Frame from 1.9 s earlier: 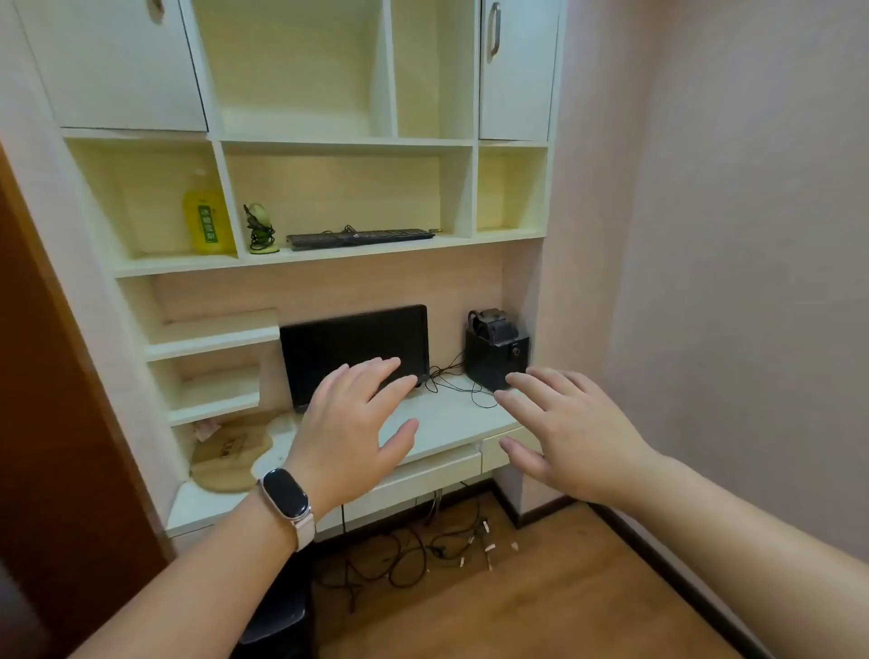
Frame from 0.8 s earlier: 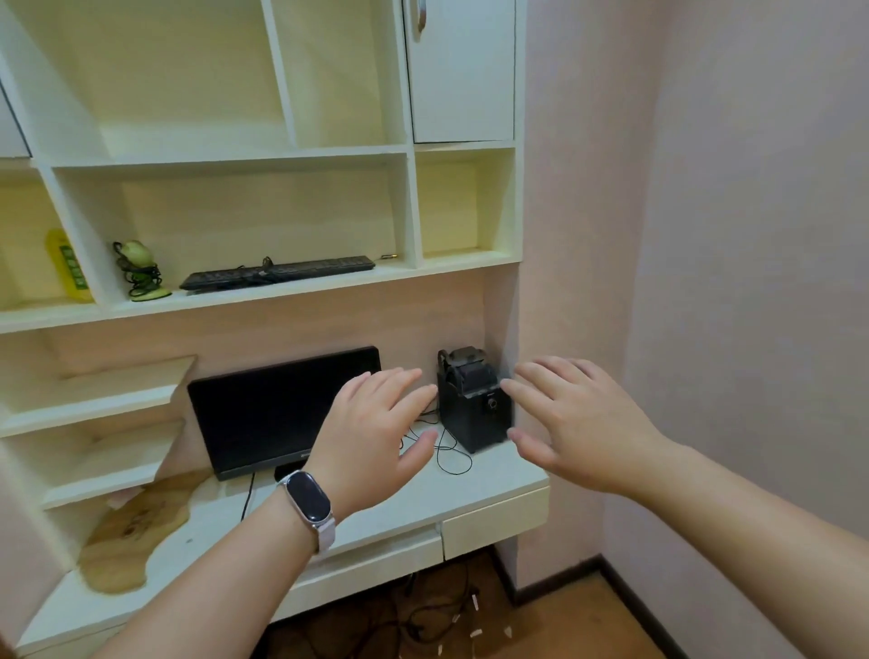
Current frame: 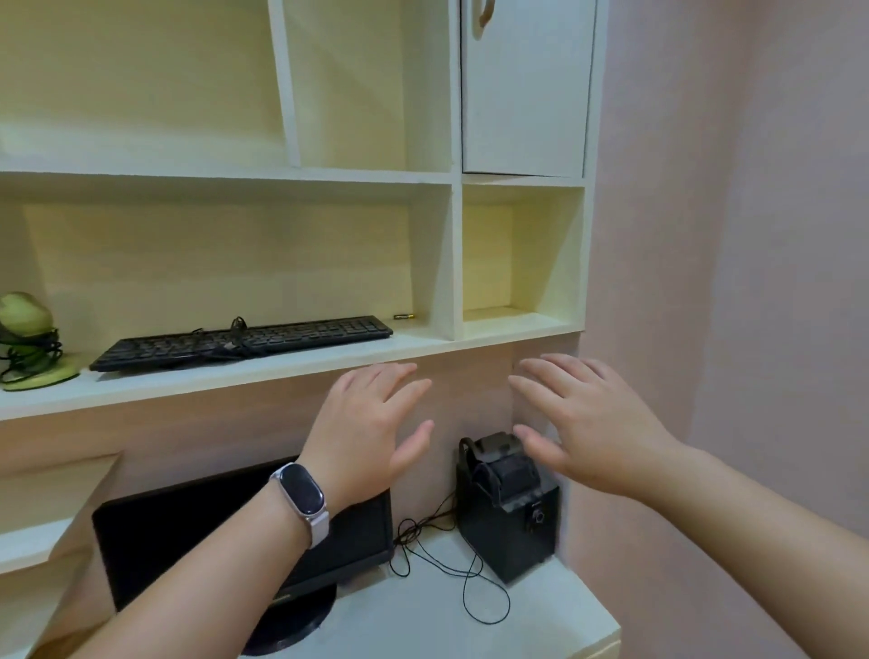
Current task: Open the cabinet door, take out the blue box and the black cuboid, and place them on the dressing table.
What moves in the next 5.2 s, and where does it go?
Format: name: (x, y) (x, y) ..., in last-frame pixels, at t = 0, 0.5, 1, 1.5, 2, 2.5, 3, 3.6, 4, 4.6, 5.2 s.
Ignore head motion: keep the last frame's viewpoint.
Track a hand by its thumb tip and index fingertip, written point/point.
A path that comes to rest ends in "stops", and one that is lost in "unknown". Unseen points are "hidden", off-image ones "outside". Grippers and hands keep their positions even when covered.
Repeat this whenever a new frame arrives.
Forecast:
white cabinet door with metal handle: (527, 82) (527, 82) (527, 82) (536, 52) (539, 44) (575, 20) (650, 26) (668, 28) (679, 64) stops
left hand: (424, 423)/(420, 389) (428, 314)/(425, 287) (465, 208)/(457, 175) (463, 209)/(448, 171) (461, 209)/(451, 170) (462, 209)/(450, 174) (466, 207)/(448, 171) (465, 209)/(449, 174) (504, 176)/(497, 156) (500, 164)/(510, 166) (502, 152)/(506, 153)
right hand: (522, 427)/(523, 385) (492, 313)/(495, 283) (485, 188)/(482, 157) (476, 174)/(466, 144) (482, 163)/(476, 145) (529, 156)/(532, 133) (657, 136)/(666, 117) (686, 151)/(695, 137) (573, 162)/(571, 145) (518, 164)/(511, 160) (522, 158)/(526, 167)

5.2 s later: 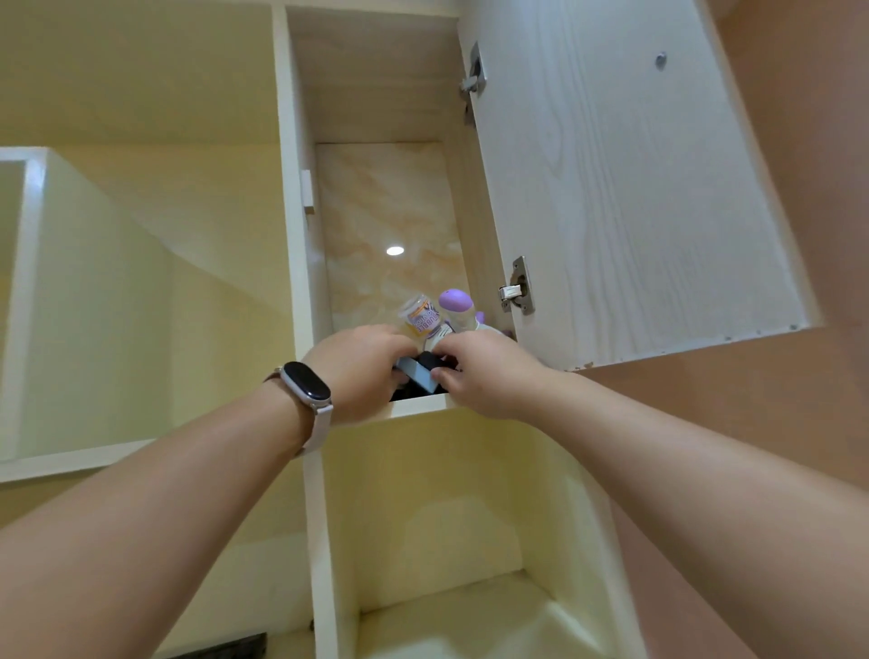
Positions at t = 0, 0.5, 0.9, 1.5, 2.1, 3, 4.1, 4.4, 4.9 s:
light blue box: (415, 372) (419, 368) (377, 359) (357, 376) (375, 622) hidden hidden hidden hidden
flat black cuboid: (437, 363) (462, 356) (470, 366) (495, 418) outside hidden hidden hidden hidden
left hand: (404, 363)/(414, 361) (400, 366)/(407, 349) (374, 373)/(360, 356) (331, 417)/(321, 400) outside unknown
right hand: (438, 366)/(449, 376) (477, 366)/(468, 327) (499, 387)/(509, 367) (503, 447)/(516, 433) outside unknown

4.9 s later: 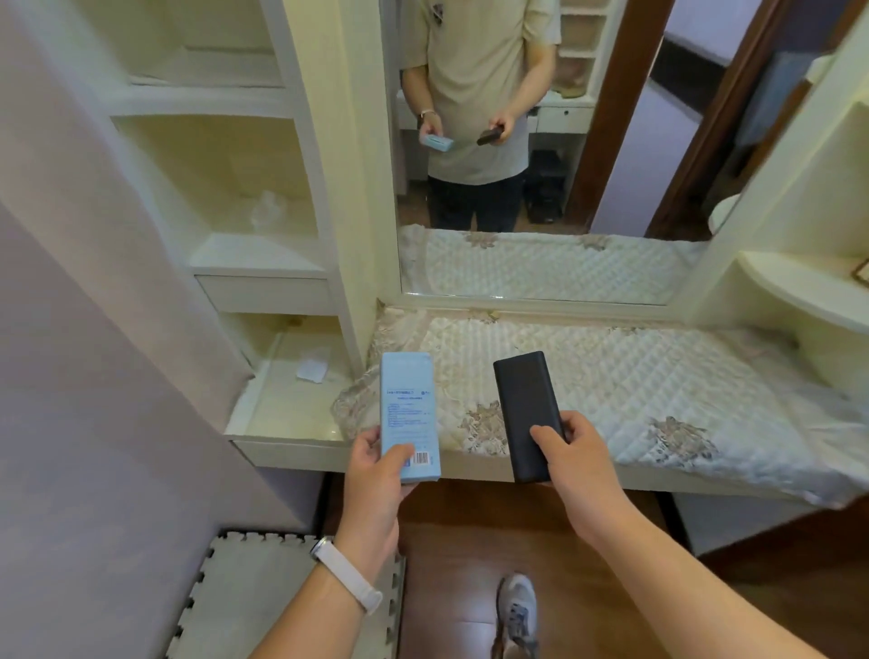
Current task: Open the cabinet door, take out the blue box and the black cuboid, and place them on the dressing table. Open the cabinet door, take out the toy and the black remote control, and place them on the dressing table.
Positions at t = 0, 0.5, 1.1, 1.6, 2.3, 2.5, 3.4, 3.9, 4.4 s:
light blue box: (409, 414) (413, 333) (415, 339) (424, 343) (421, 331) (421, 331) (421, 331) hidden hidden
flat black cuboid: (530, 414) (506, 331) (470, 343) (457, 346) (456, 332) (457, 334) (457, 334) hidden hidden
left hand: (410, 446)/(394, 424) (426, 336)/(413, 328) (421, 335)/(412, 328) (422, 339)/(415, 331) (424, 333)/(414, 326) (443, 326)/(427, 320) (431, 523)/(391, 514) unknown
right hand: (534, 421)/(536, 418) (515, 322)/(516, 322) (473, 335)/(476, 336) (454, 337)/(459, 337) (468, 322)/(469, 322) (475, 318)/(472, 311) (449, 478)/(410, 464) outside unknown

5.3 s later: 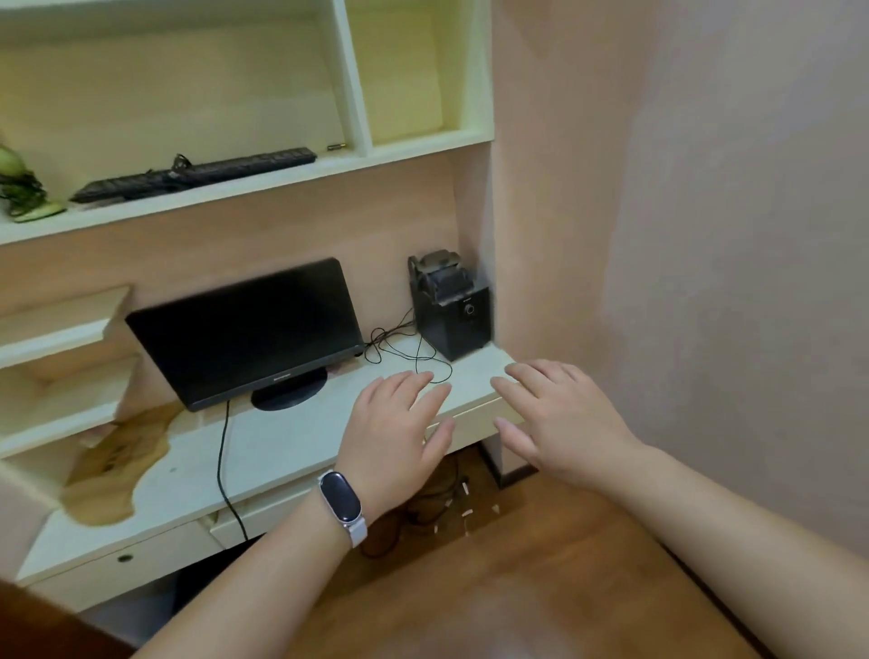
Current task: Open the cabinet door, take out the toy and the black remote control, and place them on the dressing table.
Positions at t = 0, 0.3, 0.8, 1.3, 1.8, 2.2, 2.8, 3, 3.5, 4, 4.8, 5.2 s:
left hand: (447, 421)/(441, 392) (423, 363)/(421, 342) (367, 262)/(367, 249) (391, 170)/(387, 154) (406, 10)/outside outside outside outside outside outside outside outside
right hand: (503, 419)/(507, 388) (464, 358)/(468, 334) (405, 255)/(414, 240) (420, 148)/(428, 132) (432, 13)/outside outside outside outside outside outside outside outside

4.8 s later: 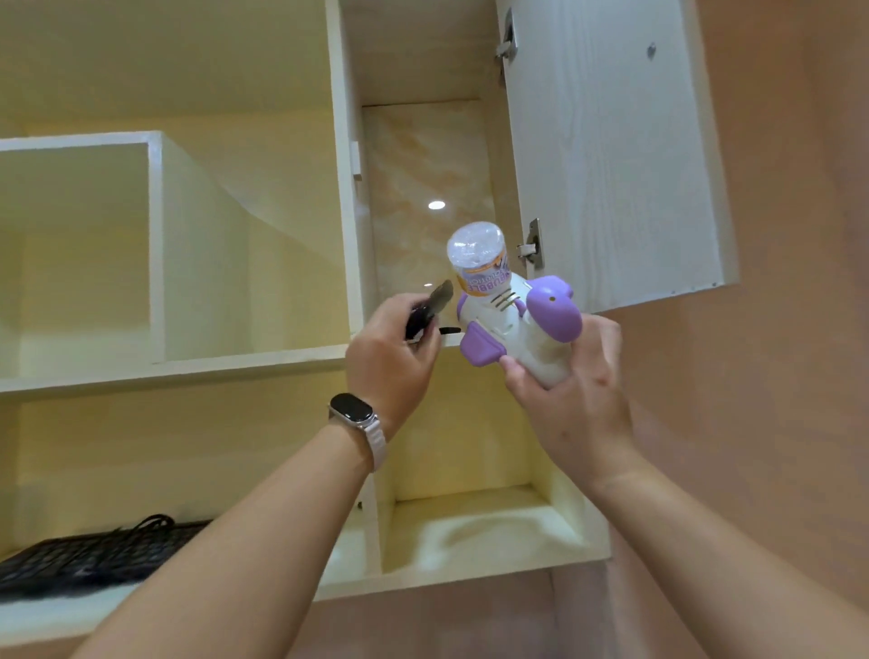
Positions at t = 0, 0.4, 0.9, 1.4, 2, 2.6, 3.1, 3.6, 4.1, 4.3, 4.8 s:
white and purple toy bubble gun: (513, 315) (518, 323) (535, 329) (535, 335) (525, 338) (469, 379) (472, 557) hidden hidden hidden hidden
black remote control: (428, 310) (434, 285) (449, 260) (429, 288) (407, 294) (367, 346) (402, 473) hidden hidden hidden hidden
left hand: (433, 319)/(429, 299) (435, 289)/(421, 272) (455, 260)/(439, 249) (431, 283)/(413, 275) (409, 293)/(393, 282) (361, 349)/(351, 331) (402, 466)/(396, 468) unknown
right hand: (505, 363)/(541, 318) (511, 367)/(545, 323) (531, 375)/(564, 326) (536, 376)/(563, 325) (519, 379)/(552, 326) (462, 433)/(486, 388) (498, 634)/(448, 593) unknown

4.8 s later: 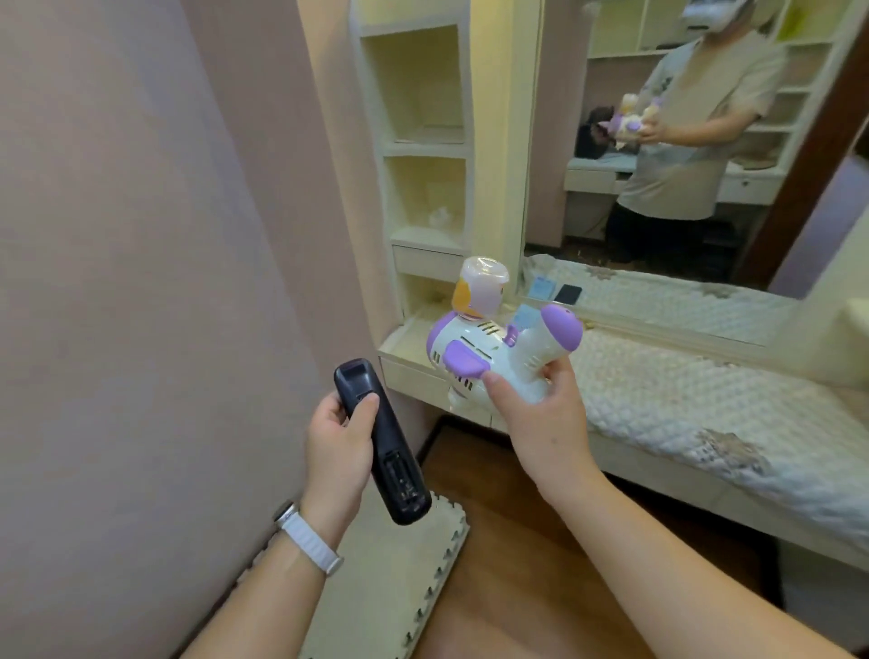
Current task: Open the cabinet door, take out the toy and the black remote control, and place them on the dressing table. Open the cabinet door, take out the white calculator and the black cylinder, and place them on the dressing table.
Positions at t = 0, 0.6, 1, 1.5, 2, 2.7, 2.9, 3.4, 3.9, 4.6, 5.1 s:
white and purple toy bubble gun: (494, 353) (544, 301) (620, 290) (663, 297) (638, 315) (621, 323) (622, 324) (633, 327) (652, 314) hidden hidden
black remote control: (383, 440) (470, 363) (531, 337) (574, 329) (569, 344) (578, 356) (577, 353) (574, 348) (574, 348) (574, 348) hidden
left hand: (371, 395)/(373, 391) (468, 321)/(470, 318) (538, 297)/(541, 295) (592, 291)/(590, 291) (584, 308)/(584, 311) (585, 323)/(589, 320) (588, 320)/(587, 319) (598, 315)/(586, 312) (593, 327)/(578, 316) (441, 489)/(419, 474) outside
right hand: (486, 374)/(513, 346) (546, 317)/(565, 303) (619, 300)/(637, 291) (662, 307)/(671, 303) (643, 322)/(646, 323) (633, 325)/(629, 333) (633, 327)/(630, 334) (653, 339)/(652, 336) (621, 329)/(611, 327) (470, 466)/(450, 450) outside

